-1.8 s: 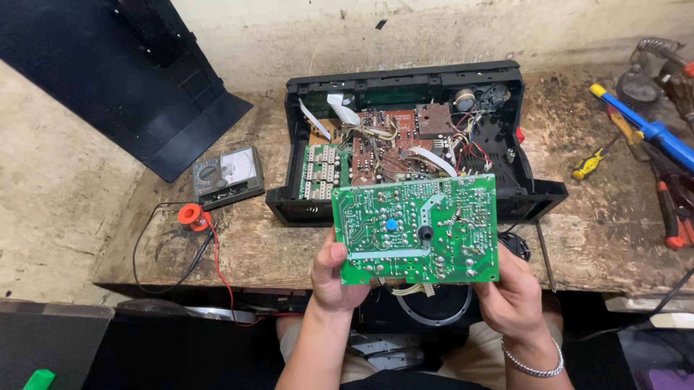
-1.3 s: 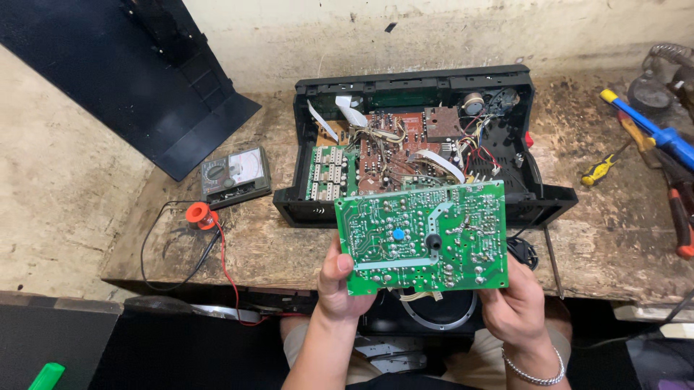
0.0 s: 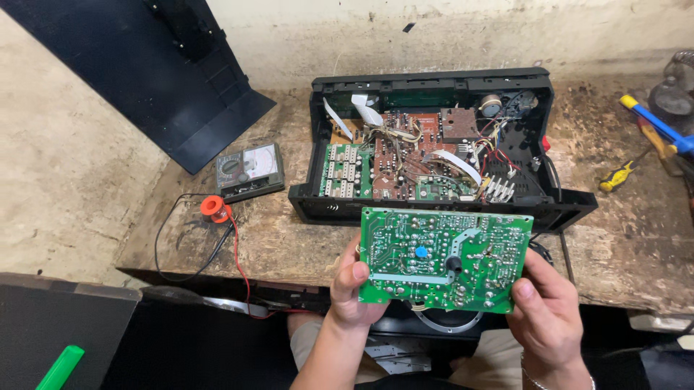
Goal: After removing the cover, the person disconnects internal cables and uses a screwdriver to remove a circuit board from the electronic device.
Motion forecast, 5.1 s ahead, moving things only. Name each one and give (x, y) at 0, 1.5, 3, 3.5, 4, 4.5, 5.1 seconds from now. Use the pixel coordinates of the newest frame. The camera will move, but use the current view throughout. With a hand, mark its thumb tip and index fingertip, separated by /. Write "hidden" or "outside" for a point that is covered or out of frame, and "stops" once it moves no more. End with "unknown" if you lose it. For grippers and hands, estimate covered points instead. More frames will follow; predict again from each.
green and tan circuit board: (442, 260) (441, 241) (398, 102) (416, 122) (416, 127) (418, 123) (422, 131)
finned aluminium heat sink: (498, 190) (498, 190) hidden (513, 150) (553, 118) (493, 82) (477, 97)
left hand: (366, 267)/(393, 226) (357, 231)/(371, 206) (361, 55)/(419, 48) (397, 70)/(439, 70) (398, 75)/(439, 75) (400, 79)/(434, 73) (412, 82)/(430, 91)
right hand: (520, 285)/(507, 243) (506, 261)/(489, 241) (494, 179)/(499, 169) (515, 147)/(526, 134) (548, 122)/(565, 98) (497, 78)/(507, 57) (475, 99)/(487, 74)

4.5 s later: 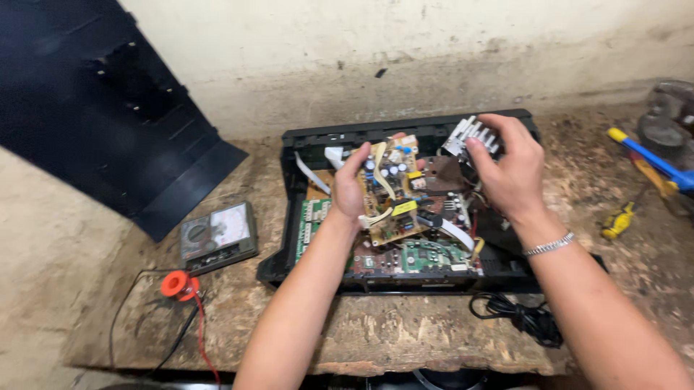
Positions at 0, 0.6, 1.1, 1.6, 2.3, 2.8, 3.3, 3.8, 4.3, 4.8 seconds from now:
green and tan circuit board: (393, 191) (398, 196) (400, 197) (400, 197) (400, 198) (400, 198) (400, 198) (400, 198) (392, 183) (369, 169)
finned aluminium heat sink: (471, 138) (455, 154) (458, 154) (465, 144) (475, 139) (469, 145) (466, 148) (467, 148) (574, 118) (530, 125)
left hand: (367, 145)/(405, 134) (382, 145)/(403, 151) (388, 145)/(399, 158) (385, 147)/(403, 158) (381, 147)/(401, 159) (387, 151)/(397, 162) (394, 160)/(399, 158) (394, 161)/(400, 157) (368, 147)/(368, 142) (342, 142)/(350, 139)
right hand: (475, 138)/(484, 116) (453, 161)/(464, 135) (451, 161)/(464, 135) (462, 148)/(477, 127) (478, 143)/(493, 121) (471, 146)/(485, 129) (469, 149)/(482, 135) (469, 150)/(481, 135) (586, 131)/(598, 112) (540, 133)/(552, 116)

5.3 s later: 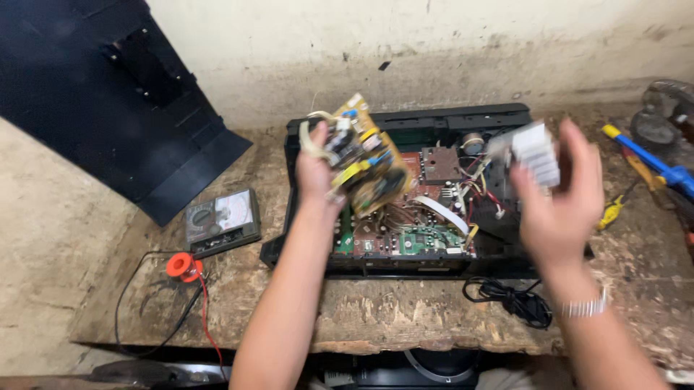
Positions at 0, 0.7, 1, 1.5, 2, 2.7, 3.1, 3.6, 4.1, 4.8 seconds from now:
green and tan circuit board: (365, 157) (341, 326) (341, 327) (352, 333) (347, 330) (355, 277) (379, 276) (379, 315) stops
finned aluminium heat sink: (528, 154) (602, 375) outside (584, 362) (474, 312) (463, 271) (464, 255) (440, 291) (447, 295) (447, 295)
open black electronic device chassis: (418, 195) (418, 195) (418, 195) (418, 195) (408, 192) (404, 166) (406, 156) (417, 190) stops
left hand: (324, 126)/(327, 123) (321, 298)/(318, 277) (329, 296)/(306, 269) (346, 303)/(323, 271) (334, 298)/(310, 267) (336, 237)/(307, 221) (366, 240)/(319, 221) (336, 296)/(305, 265) (247, 273)/(220, 208) (246, 247)/(197, 187)
right hand: (519, 169)/(556, 136) (600, 376)/(603, 360) outside/(585, 379) (597, 358)/(597, 332) (485, 313)/(483, 291) (465, 274)/(464, 257) (460, 260)/(467, 241) (445, 294)/(445, 276) (452, 293)/(448, 282) (458, 297)/(454, 286)

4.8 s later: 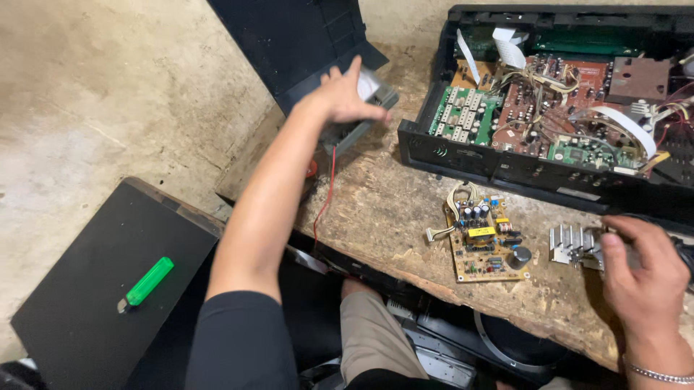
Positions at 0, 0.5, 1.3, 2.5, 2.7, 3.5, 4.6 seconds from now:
green and tan circuit board: (488, 238) (488, 238) (488, 238) (488, 246) (497, 245) (532, 250) (515, 220)
grey analog multimeter: (356, 106) (433, 163) (375, 196) stops
red test probe with lead: hidden hidden outside outside outside (545, 366) hidden
black test probe with lead: hidden hidden hidden hidden hidden (542, 358) (531, 279)
left hand: (389, 120)/(358, 55) (536, 207)/(439, 81) (418, 184)/(354, 146) (524, 281)/(535, 245) (524, 285)/(536, 254) (530, 262)/(533, 227) (486, 245)/(481, 203)
right hand: (611, 233)/(608, 221) (351, 380)/(313, 281) outside outside outside (528, 340)/(561, 310) (526, 276)/(523, 256)

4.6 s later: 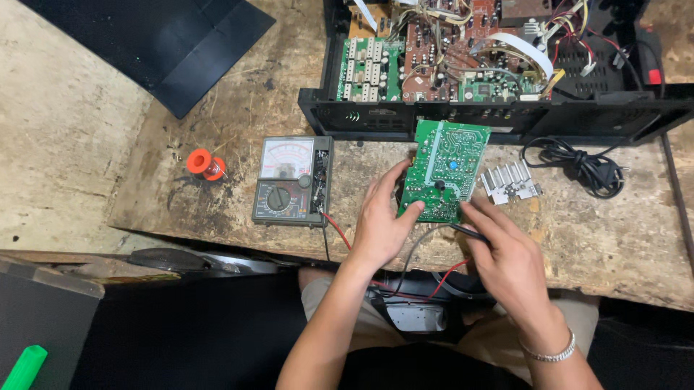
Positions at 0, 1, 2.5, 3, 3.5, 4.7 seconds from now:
green and tan circuit board: (445, 171) (442, 175) (444, 182) (451, 183) stops
red test probe with lead: hidden hidden (544, 219) (517, 229) stops
black test probe with lead: (471, 233) (383, 211) (408, 221) (424, 226) (422, 225) (413, 229)
left hand: (421, 209)/(406, 164) (380, 206)/(391, 191) (418, 221)/(418, 214) (435, 226)/(433, 222) (433, 224)/(433, 222) (426, 228)/(429, 223)
right hand: (466, 231)/(459, 211) (465, 225)/(473, 195) (547, 224)/(510, 201) (480, 217)/(477, 214) (480, 215)/(478, 215) (480, 219)/(478, 221)

